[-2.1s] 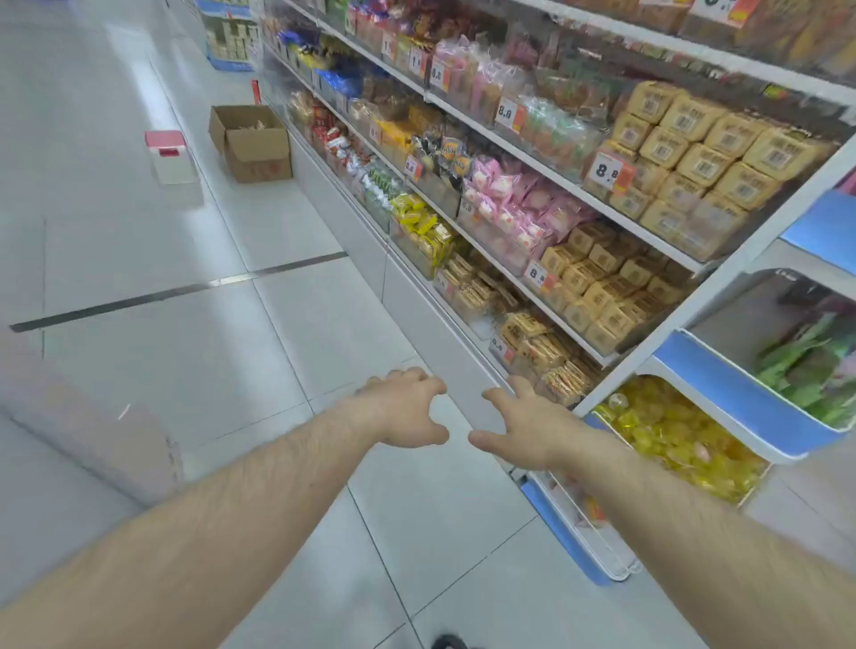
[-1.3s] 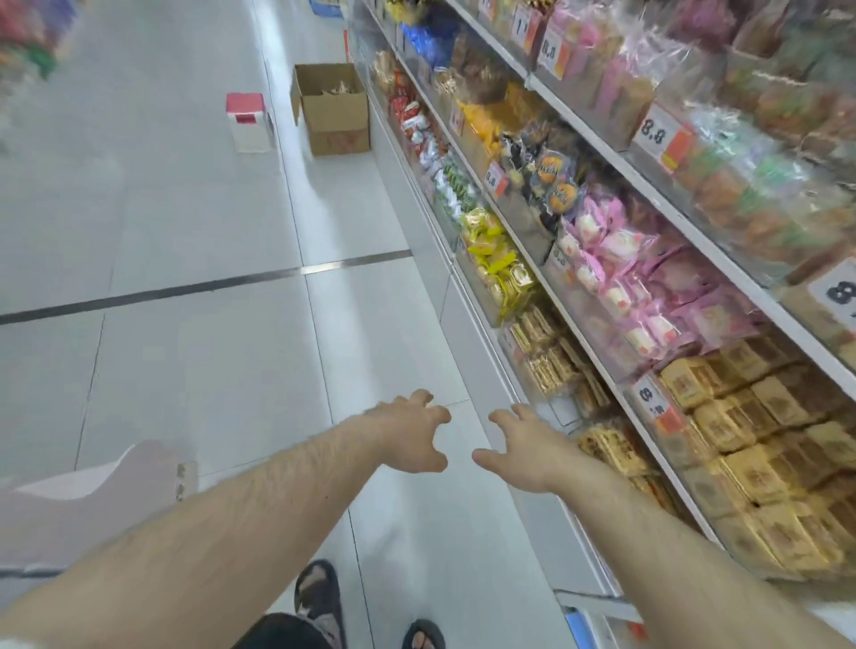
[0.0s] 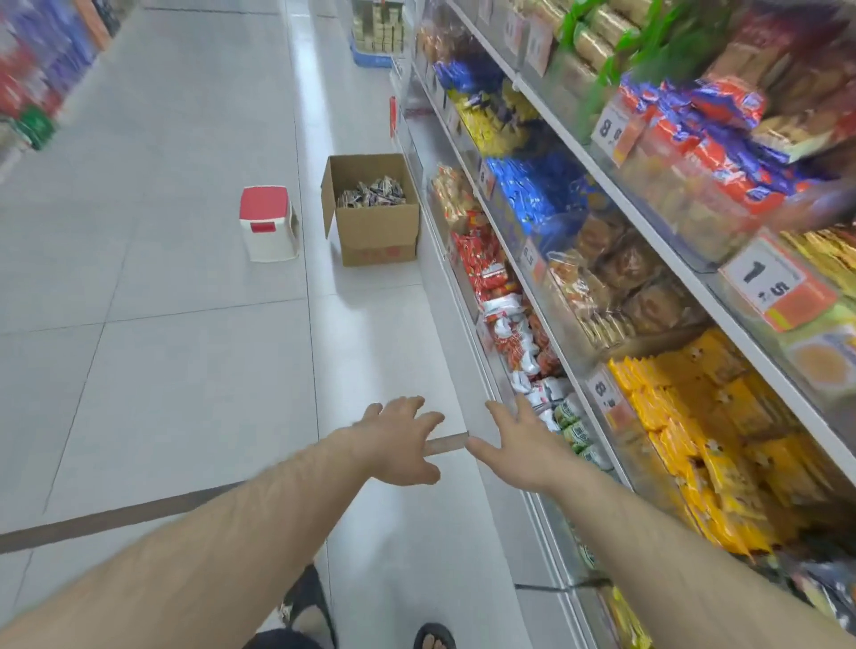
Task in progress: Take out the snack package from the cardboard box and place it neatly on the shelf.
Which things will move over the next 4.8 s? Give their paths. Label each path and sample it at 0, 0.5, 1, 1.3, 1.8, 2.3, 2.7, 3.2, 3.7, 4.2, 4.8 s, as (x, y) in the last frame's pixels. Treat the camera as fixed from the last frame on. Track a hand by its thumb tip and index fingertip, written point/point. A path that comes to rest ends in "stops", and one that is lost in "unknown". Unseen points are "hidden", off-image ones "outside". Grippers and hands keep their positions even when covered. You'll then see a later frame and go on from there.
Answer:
left hand: (439, 470)/(441, 411) (342, 270)/(354, 235) (321, 168)/(331, 150) (313, 132)/(325, 122) (284, 90)/(304, 91) (319, 85)/(338, 86) (340, 86)/(359, 89) (374, 144)/(389, 146) (383, 176)/(396, 177) (366, 161)/(380, 161) (378, 152)/(393, 149)
right hand: (466, 434)/(486, 398) (368, 246)/(403, 235) (343, 162)/(370, 166) (332, 127)/(357, 134) (305, 88)/(330, 102) (339, 93)/(358, 111) (355, 99)/(371, 116) (375, 163)/(385, 174) (394, 188)/(404, 195) (377, 168)/(391, 171) (404, 153)/(411, 160)

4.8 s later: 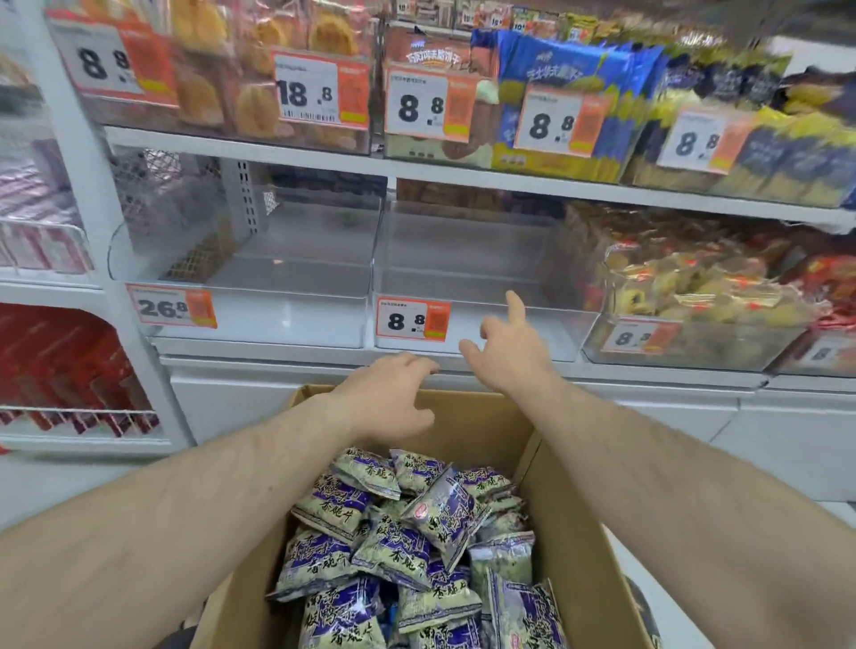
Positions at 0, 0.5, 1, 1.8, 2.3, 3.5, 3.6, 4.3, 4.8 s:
clear plastic shelf bin: (479, 281) (479, 285) (486, 310) (481, 319) stops
purple and cream snack packet: (445, 514) (445, 514) (445, 514) (444, 516) (356, 487) (365, 415) (381, 401) (432, 273) hidden
purple and cream snack packet: (393, 551) (393, 551) (393, 551) (393, 551) (391, 553) (433, 413) (433, 391) (453, 266) (423, 263)
left hand: (432, 410)/(439, 360) (407, 388)/(406, 331) (421, 425)/(433, 368) (415, 491)/(385, 449) (367, 475)/(359, 414) (379, 325)/(409, 348) (427, 363)/(424, 348) (392, 239)/(389, 208) (365, 310)/(375, 287)
right hand: (464, 340)/(484, 338) (467, 313)/(494, 323) (480, 389)/(499, 380) (422, 519)/(449, 497) (407, 521)/(428, 538) (446, 416)/(485, 349) (441, 399)/(479, 334) (465, 261)/(442, 278) (421, 268)/(437, 273)

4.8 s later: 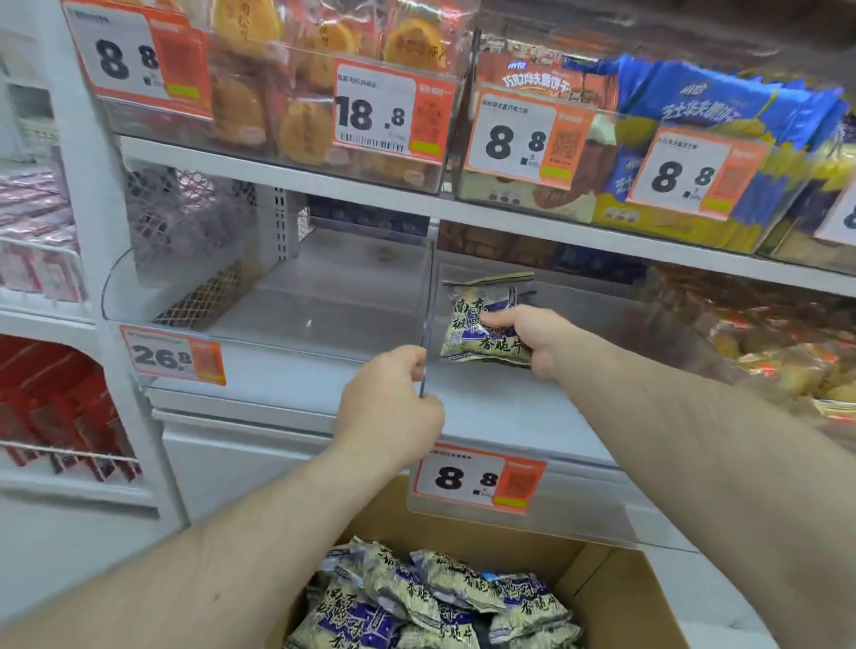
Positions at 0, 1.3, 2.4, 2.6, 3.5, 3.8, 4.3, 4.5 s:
purple and cream snack packet: (484, 322) (468, 364) (475, 362) stops
purple and cream snack packet: hidden (447, 623) (403, 585) (403, 615) (353, 608) (363, 612) (415, 611) (430, 584)
purple and cream snack packet: hidden hidden hidden hidden (443, 604) (483, 648) (510, 636) (534, 606)
left hand: (419, 390)/(431, 357) (454, 404)/(426, 372) (412, 545)/(383, 572) (414, 596)/(398, 546) (352, 598)/(365, 548) (360, 612)/(374, 562) outside/(464, 586) (470, 605)/(473, 531)
right hand: (483, 330)/(493, 331) (499, 355)/(516, 345) (434, 634)/(431, 598) outside/(420, 632) outside/(479, 596) outside/(514, 620) outside/(489, 635) outside/(515, 622)

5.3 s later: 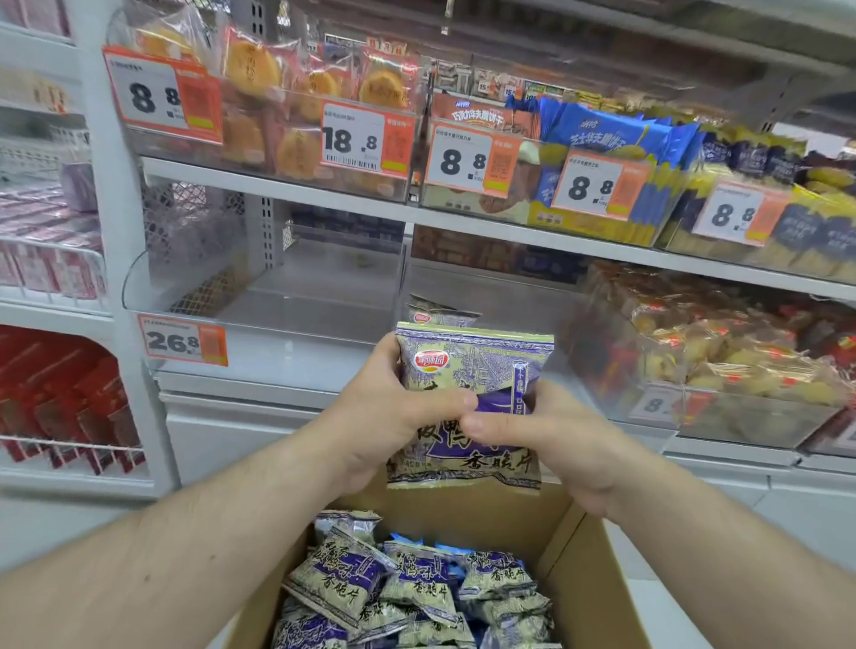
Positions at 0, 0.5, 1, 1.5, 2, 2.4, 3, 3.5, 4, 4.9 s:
purple and cream snack packet: (419, 397) (431, 335) hidden hidden hidden hidden hidden hidden hidden hidden
purple and cream snack packet: (468, 405) (493, 347) (444, 361) (439, 356) (441, 354) (435, 348) stops
purple and cream snack packet: (338, 575) (338, 575) (338, 575) (338, 575) (338, 575) (338, 575) (342, 574) (369, 519) (344, 525) (383, 499)
purple and cream snack packet: (421, 579) (421, 579) (421, 579) (421, 579) (421, 579) (421, 579) (421, 579) (421, 575) (421, 570) (444, 527)
left hand: (480, 417)/(449, 350) (462, 311)/(432, 283) (399, 361)/(406, 328) (401, 357)/(413, 322) (401, 352)/(379, 310) (438, 491)/(447, 486) (344, 504)/(350, 493) (370, 523)/(385, 454) (337, 537)/(374, 468) (405, 553)/(431, 446)
right hand: (449, 446)/(458, 408) (505, 356)/(478, 339) (427, 369)/(443, 355) (423, 372)/(427, 367) (436, 352)/(479, 354) (444, 439)/(448, 442) (338, 573)/(354, 584) (406, 514)/(394, 535) (402, 591)/(420, 587) (440, 521)/(450, 487)

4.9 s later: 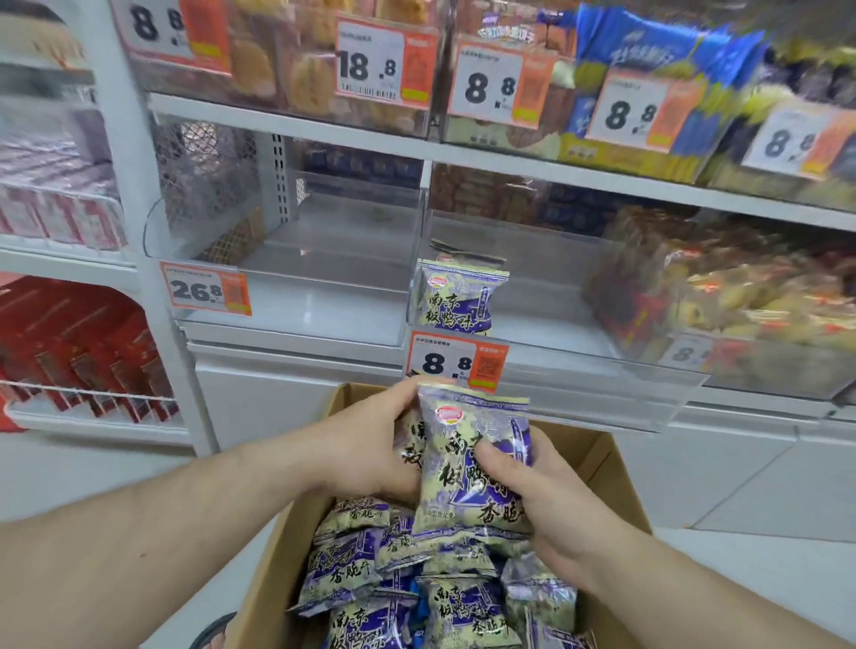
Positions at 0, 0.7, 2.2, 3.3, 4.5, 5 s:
purple and cream snack packet: (411, 439) (433, 378) hidden hidden hidden hidden
purple and cream snack packet: (472, 464) (499, 376) (465, 314) stops
purple and cream snack packet: hidden (513, 498) (513, 498) (441, 487) (417, 490) (439, 466)
purple and cream snack packet: hidden hidden (470, 593) (470, 593) (505, 495) (489, 461)
left hand: (434, 488)/(457, 389) (488, 417)/(484, 313) (473, 419)/(497, 377) (445, 453)/(448, 485) (420, 461)/(419, 464) (478, 396)/(491, 411)
right hand: (469, 457)/(476, 429) (507, 405)/(473, 359) (505, 322)/(542, 298) (427, 505)/(426, 453) (501, 534)/(495, 490) (485, 476)/(502, 427)

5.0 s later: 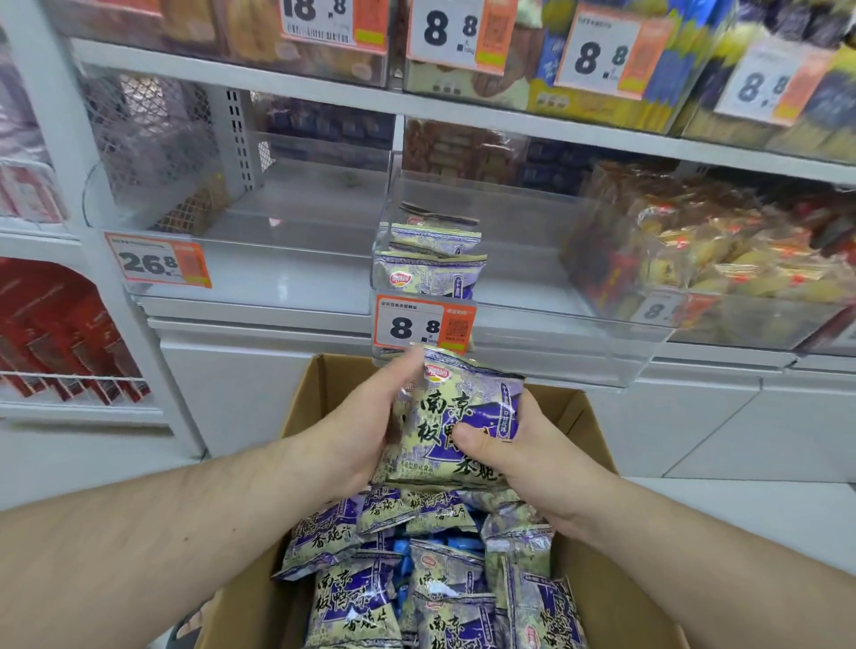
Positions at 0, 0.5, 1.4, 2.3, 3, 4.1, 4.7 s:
purple and cream snack packet: (399, 428) hidden hidden (493, 215) hidden hidden hidden
purple and cream snack packet: (455, 422) (476, 327) (506, 247) (495, 249) stops
purple and cream snack packet: hidden (502, 488) (502, 488) (502, 488) (502, 488) (418, 456) (391, 490)
left hand: (443, 358)/(459, 374) (488, 328)/(462, 288) (379, 250)/(370, 204) (379, 249)/(372, 196) (461, 362)/(479, 345) (425, 434)/(398, 418) (369, 491)/(414, 447)
right hand: (451, 437)/(471, 389) (475, 343)/(456, 311) (489, 259)/(505, 256) (501, 274)/(499, 271) (491, 269)/(501, 277) (403, 452)/(425, 446) (522, 536)/(519, 526)

